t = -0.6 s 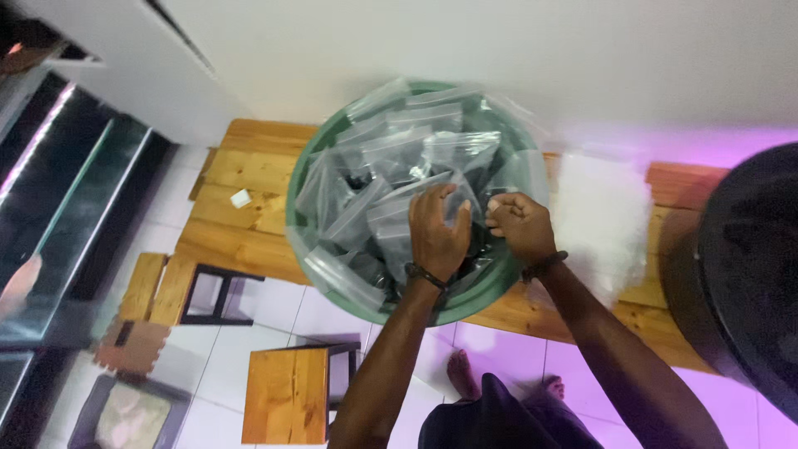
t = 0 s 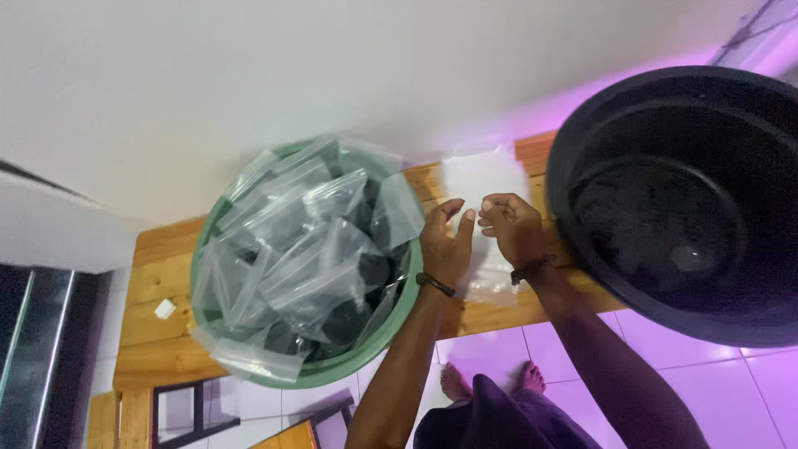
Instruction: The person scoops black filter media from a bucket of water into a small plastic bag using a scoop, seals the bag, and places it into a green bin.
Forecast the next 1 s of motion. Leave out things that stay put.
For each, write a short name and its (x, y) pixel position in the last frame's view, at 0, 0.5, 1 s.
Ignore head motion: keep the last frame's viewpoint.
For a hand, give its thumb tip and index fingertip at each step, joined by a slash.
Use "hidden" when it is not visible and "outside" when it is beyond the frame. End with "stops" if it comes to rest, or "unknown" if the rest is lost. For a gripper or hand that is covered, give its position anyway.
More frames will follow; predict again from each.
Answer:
left hand: (469, 218)/(462, 211) (519, 217)/(525, 220) (511, 228)/(515, 230)
right hand: (485, 211)/(485, 209) (546, 209)/(530, 211) (529, 222)/(521, 218)

